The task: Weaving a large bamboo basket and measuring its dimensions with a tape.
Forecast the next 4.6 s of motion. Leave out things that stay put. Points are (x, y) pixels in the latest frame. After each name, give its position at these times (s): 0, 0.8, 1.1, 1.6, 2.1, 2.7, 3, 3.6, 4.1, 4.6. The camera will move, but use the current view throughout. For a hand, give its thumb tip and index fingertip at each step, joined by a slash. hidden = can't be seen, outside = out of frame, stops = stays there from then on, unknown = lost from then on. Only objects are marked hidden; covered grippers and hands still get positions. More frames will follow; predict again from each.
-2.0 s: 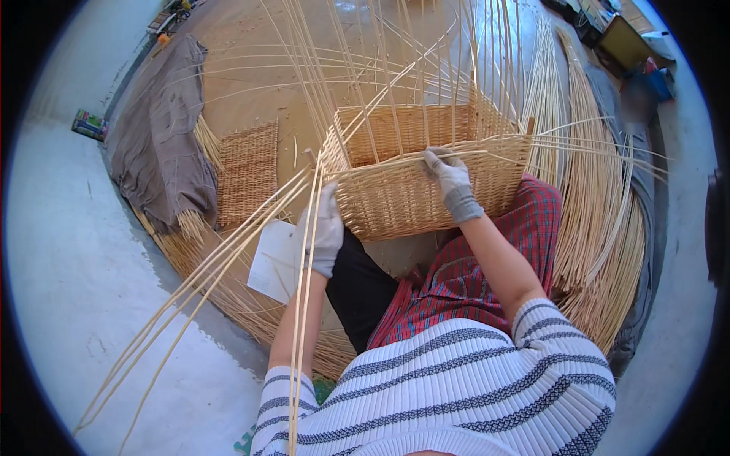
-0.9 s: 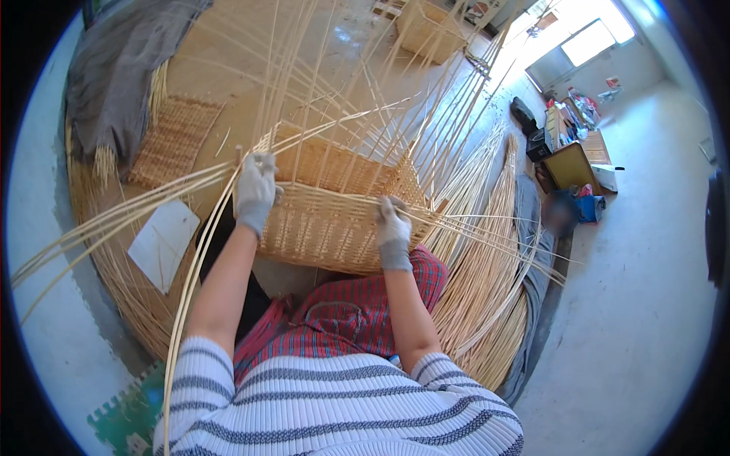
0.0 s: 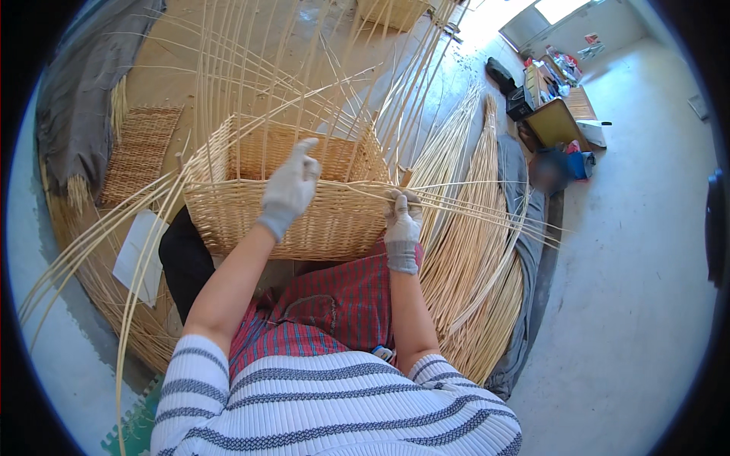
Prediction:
left hand: (309, 165)/(306, 154) (365, 198)/(386, 170) (325, 230)/(338, 209) (159, 227)/(165, 227) (121, 185)/(137, 177) (227, 185)/(203, 160) (223, 178)/(205, 164) (209, 195)/(194, 186) (259, 173)/(257, 182) (259, 157)/(247, 164)
right hand: (396, 194)/(397, 189) (438, 154)/(446, 146) (415, 192)/(422, 178) (152, 307)/(137, 295) (293, 192)/(285, 208) (301, 173)/(301, 170) (219, 101)/(220, 86) (336, 176)/(339, 168) (282, 114)/(291, 85) (354, 176)/(354, 176)

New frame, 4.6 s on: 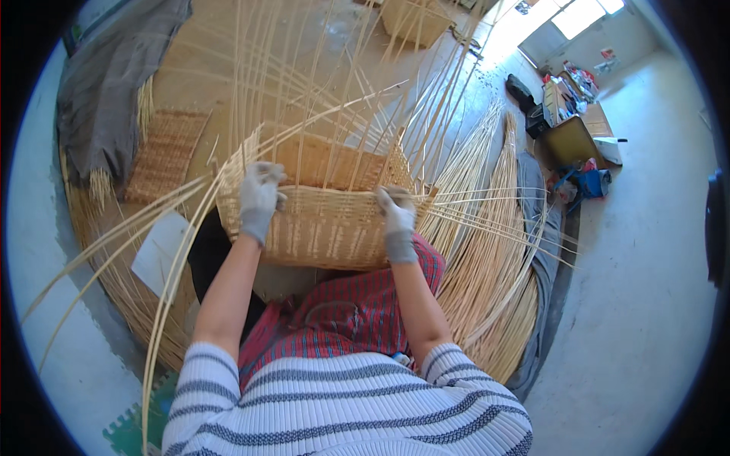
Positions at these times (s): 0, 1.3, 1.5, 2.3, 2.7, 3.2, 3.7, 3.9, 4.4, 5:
large woven bamboo basket: (323, 199) (338, 200) (320, 201) (319, 200) (319, 200) (320, 205) (319, 203) (329, 201) stops
left hand: (290, 167)/(279, 173) (379, 189)/(372, 188) (375, 189)/(368, 188) (211, 212)/(213, 209) (217, 217)/(216, 183) (228, 212)/(217, 186) (252, 179)/(251, 172) (265, 175)/(264, 181) (295, 207)/(314, 179) (291, 209)/(310, 173)
right hand: (382, 190)/(382, 189) (416, 143)/(429, 118) (426, 206)/(441, 192) (235, 187)/(244, 178) (243, 130)/(282, 130) (239, 122)/(249, 112) (323, 191)/(328, 186) (293, 129)/(297, 98) (355, 159)/(364, 142) (335, 146)/(334, 112)

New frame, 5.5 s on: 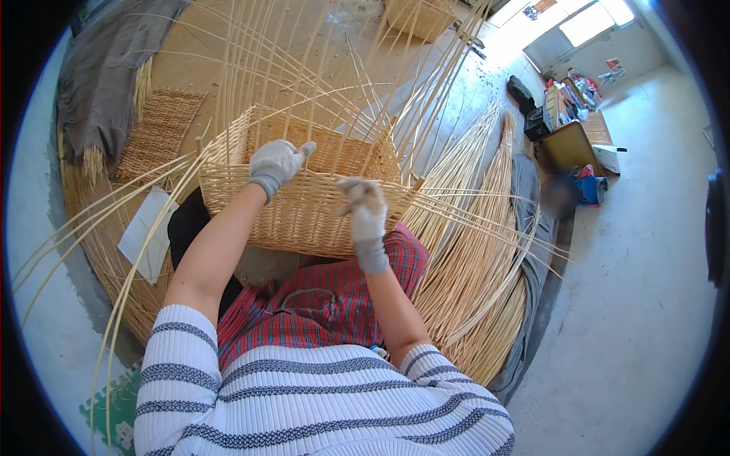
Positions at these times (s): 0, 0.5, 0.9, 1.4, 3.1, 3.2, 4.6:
large woven bamboo basket: (306, 185) (309, 186) (316, 183) (323, 181) (286, 178) (286, 178) (300, 174)
left hand: (316, 146)/(293, 167) (324, 201)/(345, 168) (345, 194)/(372, 175) (391, 204)/(412, 183) (181, 197)/(183, 197) (173, 194)/(179, 197) (232, 159)/(215, 150)
right hand: (358, 188)/(352, 183) (389, 124)/(402, 102) (439, 212)/(436, 210) (478, 195)/(480, 186) (200, 278)/(208, 276) (224, 250)/(229, 251) (327, 148)/(339, 134)

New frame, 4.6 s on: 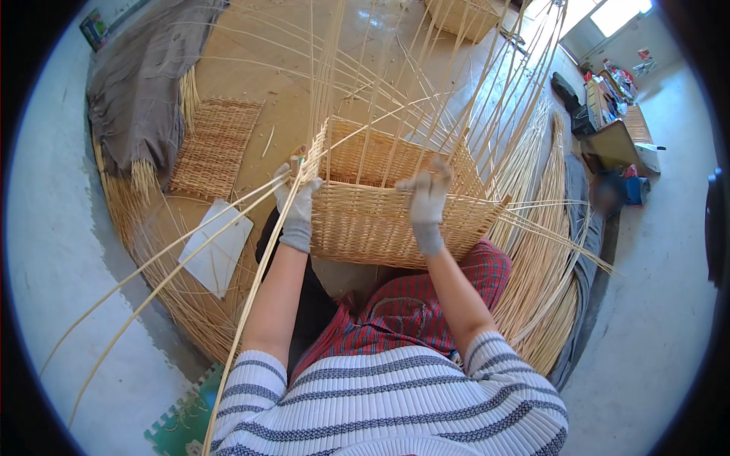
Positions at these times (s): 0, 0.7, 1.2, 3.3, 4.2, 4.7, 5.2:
large woven bamboo basket: (397, 194) (405, 198) (414, 201) (408, 205) (397, 199) (403, 199) (397, 202)
left hand: (316, 177)/(294, 167) (369, 183)/(362, 183) (375, 152)/(362, 155) (282, 224)/(264, 194) (349, 197)/(348, 177) (385, 172)/(372, 168) (393, 191)/(384, 196)
right hand: (421, 167)/(432, 153) (429, 151)/(435, 135) (459, 197)/(457, 194) (325, 203)/(318, 197) (431, 187)/(431, 178) (442, 191)/(446, 181) (434, 210)/(433, 204)

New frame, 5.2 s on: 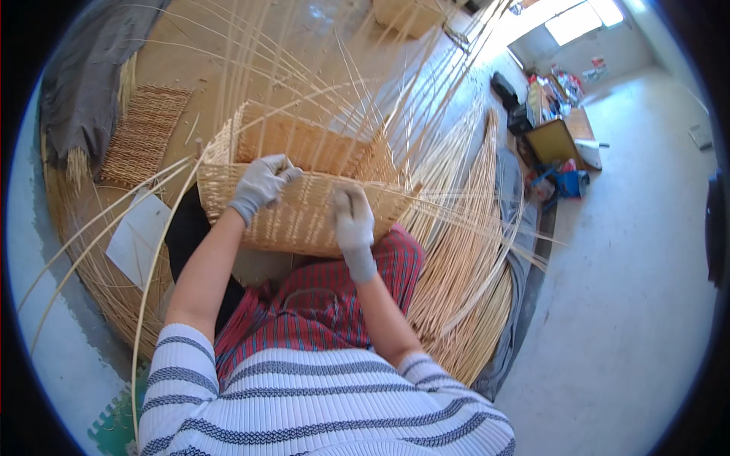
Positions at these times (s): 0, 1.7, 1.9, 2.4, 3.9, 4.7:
large woven bamboo basket: (302, 182) (308, 183) (300, 179) (287, 174) (305, 182) (308, 185)
left hand: (301, 173)/(292, 178) (229, 191)/(228, 183) (191, 188)/(190, 186) (227, 179)/(227, 156) (286, 155)/(272, 160) (321, 161)/(309, 168)
right hand: (343, 192)/(343, 186) (403, 191)/(405, 179) (189, 235)/(180, 216) (301, 208)/(290, 204) (362, 174)/(365, 162) (383, 122)/(390, 104)

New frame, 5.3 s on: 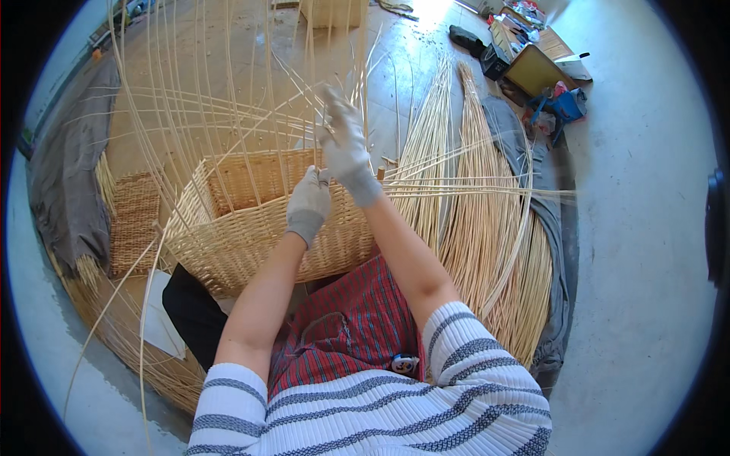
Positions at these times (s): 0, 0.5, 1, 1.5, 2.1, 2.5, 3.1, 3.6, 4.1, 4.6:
large woven bamboo basket: (271, 217) (267, 214) (246, 229) (250, 230) (249, 228) (255, 219) (256, 219) (265, 217) (269, 217) (258, 219)
left hand: (323, 171)/(312, 173) (252, 251)/(249, 231) (173, 260)/(161, 236) (183, 257)/(165, 234) (189, 249)/(176, 231) (203, 207)/(203, 218) (254, 217)/(267, 190) (324, 199)/(348, 168) (378, 204)/(374, 175) (394, 146)/(397, 118)
right hand: (323, 127)/(327, 93) (323, 186)/(338, 159) (165, 188)/(183, 168) (133, 156)/(143, 157) (255, 198)/(251, 200) (213, 144)/(213, 125) (342, 184)/(344, 170) (400, 172)/(406, 162) (367, 211)/(370, 178) (364, 173)/(377, 168)

